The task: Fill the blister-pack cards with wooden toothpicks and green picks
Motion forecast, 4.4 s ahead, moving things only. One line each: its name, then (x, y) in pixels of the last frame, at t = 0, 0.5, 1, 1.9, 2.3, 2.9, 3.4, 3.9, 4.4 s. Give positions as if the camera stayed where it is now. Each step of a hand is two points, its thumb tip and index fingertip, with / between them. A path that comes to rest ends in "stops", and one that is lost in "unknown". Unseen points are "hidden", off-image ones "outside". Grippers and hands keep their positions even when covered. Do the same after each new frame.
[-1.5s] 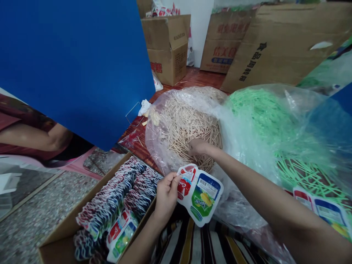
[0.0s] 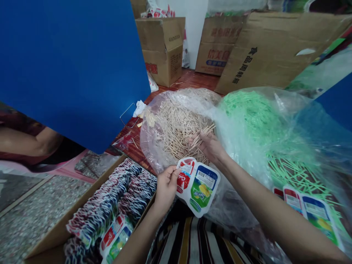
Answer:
red and green soda-print blister card: (197, 185) (203, 181) (204, 175) (202, 173) (205, 173) (206, 175) (220, 178) (228, 185) (222, 186)
bunch of wooden toothpicks: (202, 136) (202, 141) (198, 145) hidden hidden hidden hidden hidden hidden
left hand: (180, 170)/(182, 175) (186, 165)/(187, 172) (189, 161)/(191, 165) (192, 165)/(192, 165) (206, 177)/(202, 174) (204, 177)/(201, 174) (218, 178)/(214, 171) (232, 181)/(226, 174) (229, 184)/(220, 175)
right hand: (200, 131)/(199, 134) (199, 141)/(192, 144) (200, 142)/(193, 138) (201, 170)/(194, 158) (205, 168)/(198, 160) (221, 176)/(217, 175) (227, 171)/(230, 176) (234, 175)/(239, 182) (310, 160)/(297, 159)

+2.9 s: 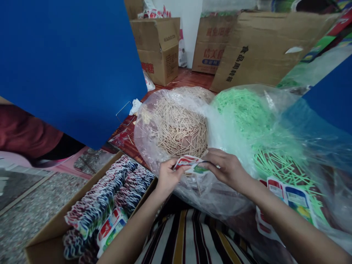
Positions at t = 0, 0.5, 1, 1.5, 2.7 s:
red and green soda-print blister card: (191, 165) (205, 168) (212, 175) (208, 176) (219, 180)
left hand: (191, 167)/(188, 165) (203, 168)/(201, 163) (215, 170)/(211, 165) (213, 174)/(207, 167) (225, 178)/(217, 171)
right hand: (204, 165)/(201, 165) (211, 161)/(215, 167) (218, 165)/(223, 172) (286, 150)/(277, 150) (264, 165)/(267, 163)

